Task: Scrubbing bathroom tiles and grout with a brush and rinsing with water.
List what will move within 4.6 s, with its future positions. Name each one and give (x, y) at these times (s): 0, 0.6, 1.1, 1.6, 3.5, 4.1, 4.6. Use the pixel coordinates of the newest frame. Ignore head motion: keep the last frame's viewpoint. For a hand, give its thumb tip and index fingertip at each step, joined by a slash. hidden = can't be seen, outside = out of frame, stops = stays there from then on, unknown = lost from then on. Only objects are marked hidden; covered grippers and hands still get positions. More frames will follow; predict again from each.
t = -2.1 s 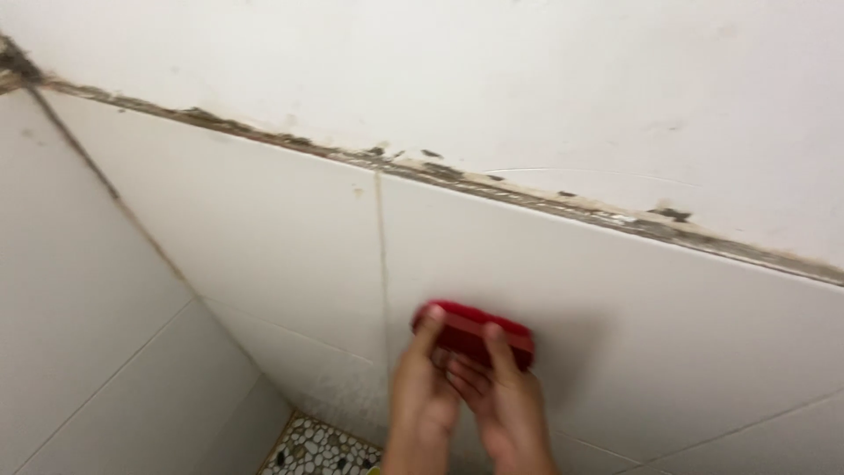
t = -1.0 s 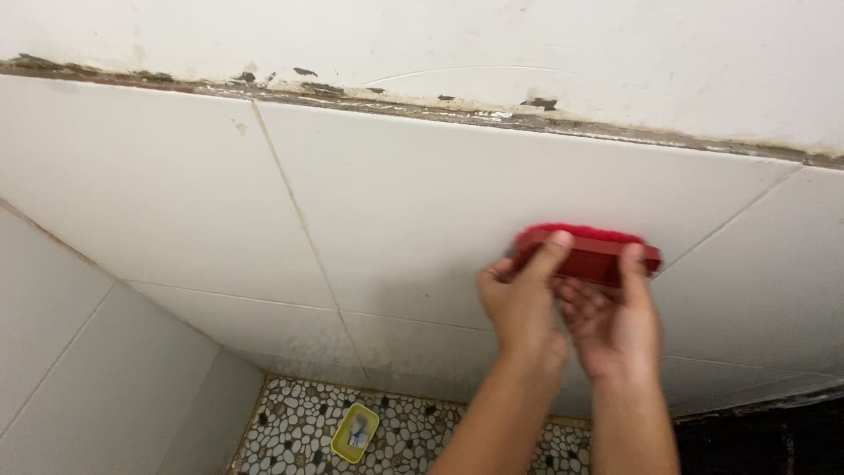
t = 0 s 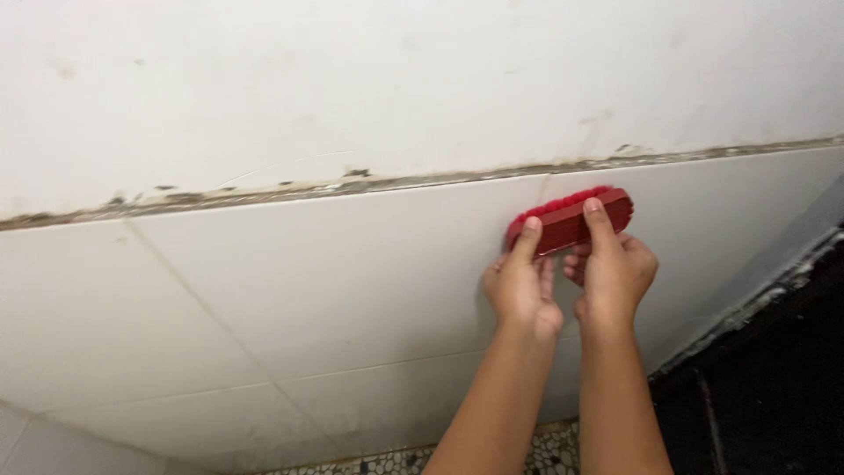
red scrub brush: (570, 220) (439, 243) (742, 212) (693, 240) (595, 331) (637, 286) (447, 303)
left hand: (526, 223)/(519, 235) (412, 277)/(443, 258) (644, 263)/(624, 256) (655, 278)/(672, 286) unknown
right hand: (587, 203)/(580, 231) (416, 258)/(481, 209) (711, 217)/(788, 191) (676, 245)/(732, 227) (577, 338)/(625, 314) (613, 288)/(654, 248) (424, 317)/(454, 255)

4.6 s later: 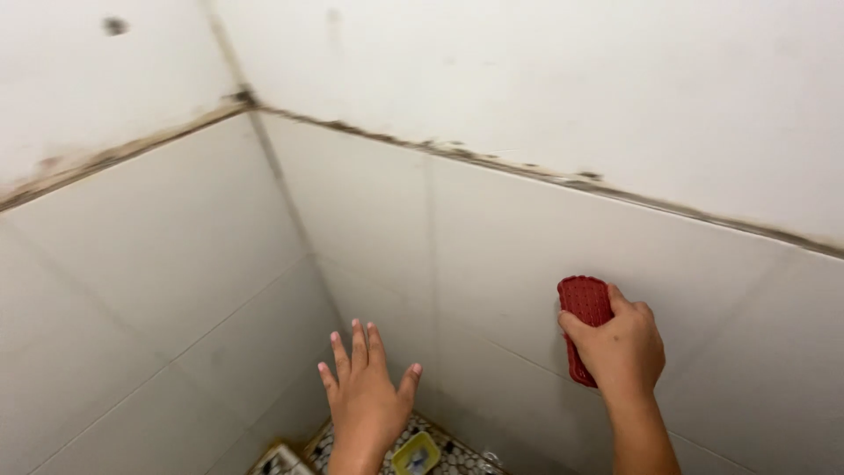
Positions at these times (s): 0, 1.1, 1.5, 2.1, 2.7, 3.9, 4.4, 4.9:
red scrub brush: (584, 325) (324, 299) (384, 295) outside hidden outside outside outside
left hand: (417, 371)/(368, 332) (244, 418)/(160, 426) (272, 383)/(204, 366) unknown
right hand: (559, 323)/(612, 292) (312, 306)/(320, 266) (366, 303)/(381, 268) outside unknown

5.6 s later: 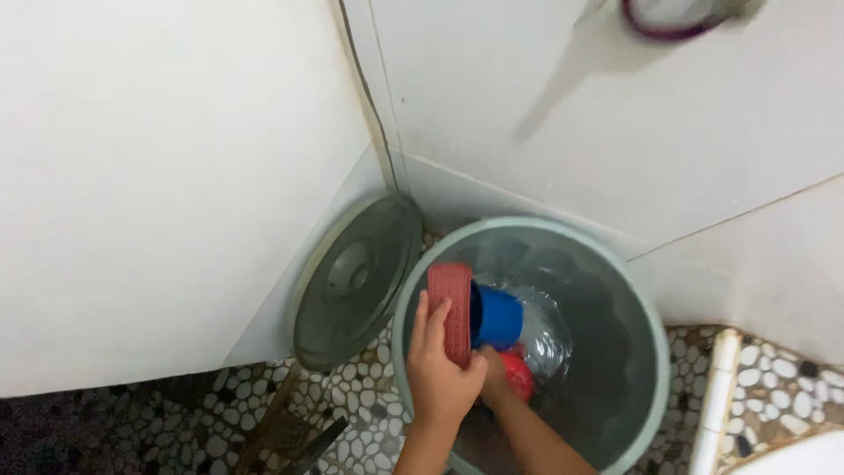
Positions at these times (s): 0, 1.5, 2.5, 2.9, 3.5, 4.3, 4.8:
blue plastic water dipper: (493, 317) (651, 261) outside outside hidden hidden hidden
right hand: (474, 342)/(459, 328) outside unknown

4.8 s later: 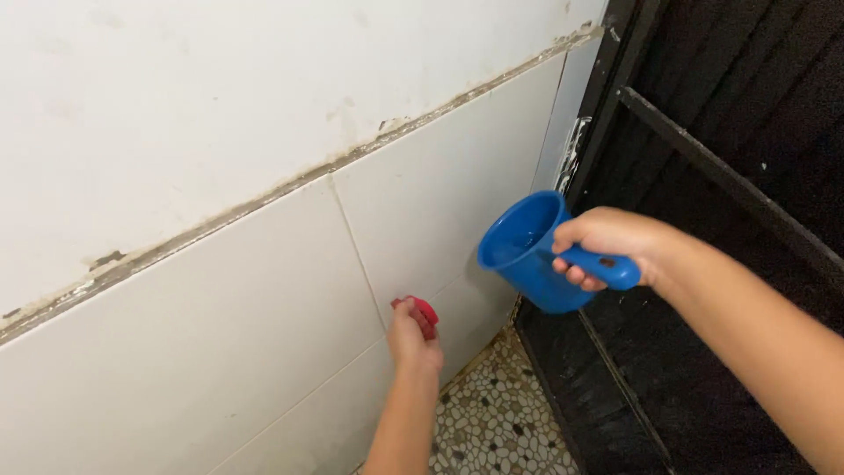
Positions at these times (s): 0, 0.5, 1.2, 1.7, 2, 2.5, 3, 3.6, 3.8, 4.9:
red scrub brush: (419, 317) (430, 278) (349, 322) (349, 400) (305, 363) (283, 415) (257, 440) (268, 444) (260, 460) outside
blue plastic water dipper: (535, 252) (509, 257) (456, 327) (522, 405) (426, 357) (479, 372) (363, 378) (497, 375) (403, 372) (293, 438)
left hand: (411, 300)/(415, 302) (452, 282)/(418, 277) (375, 332)/(332, 319) (366, 405)/(336, 392) (333, 373)/(298, 363) (290, 425)/(263, 413) (265, 443)/(238, 437) (280, 447)/(256, 444) (281, 455)/(252, 457) outside
right hand: (556, 247)/(559, 258) (549, 258)/(548, 267) (470, 316)/(466, 330) (527, 383)/(525, 389) (462, 339)/(456, 346) (522, 344)/(511, 362) (380, 359)/(375, 356) (467, 355)/(463, 353) (377, 360)/(378, 354) (217, 380)/(220, 395)

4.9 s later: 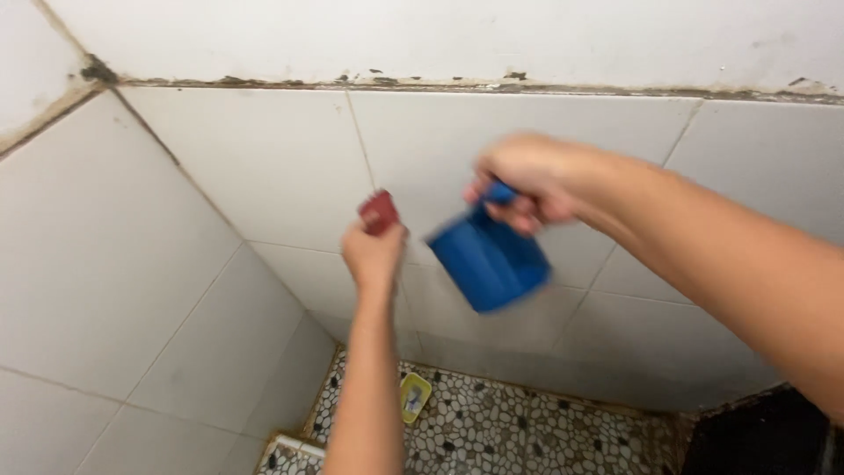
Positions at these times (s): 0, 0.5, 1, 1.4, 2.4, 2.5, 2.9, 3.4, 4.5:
red scrub brush: (380, 215) (386, 261) (544, 354) (665, 300) outside outside outside outside outside
blue plastic water dipper: (488, 256) (495, 259) outside outside outside outside outside hidden outside
left hand: (401, 229)/(380, 216) (398, 269)/(380, 258) (557, 369)/(541, 353) (676, 329)/(656, 298) outside outside outside outside outside
right hand: (481, 182)/(474, 195) (523, 212)/(505, 223) (715, 455)/(700, 460) outside outside outside outside unknown

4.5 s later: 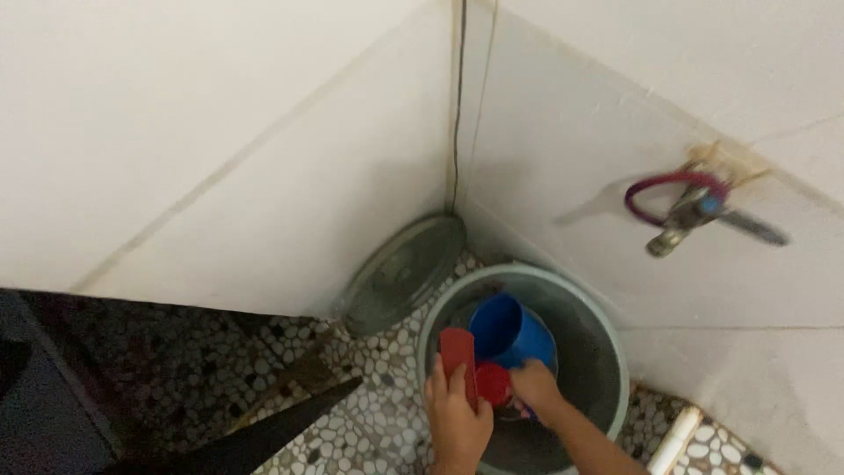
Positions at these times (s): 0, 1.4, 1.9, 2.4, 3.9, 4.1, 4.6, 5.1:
red scrub brush: (459, 365) (447, 400) (381, 444) outside hidden outside outside outside
blue plastic water dipper: (512, 335) (494, 344) (429, 385) (311, 459) outside outside outside outside
black ribbed door: (270, 433) (270, 433) (270, 433) outside hidden hidden hidden hidden
left hand: (478, 403)/(456, 363) (474, 445)/(444, 404) (384, 455)/(375, 435) outside unknown
right hand: (510, 372)/(510, 385) (551, 424)/(552, 419) unknown

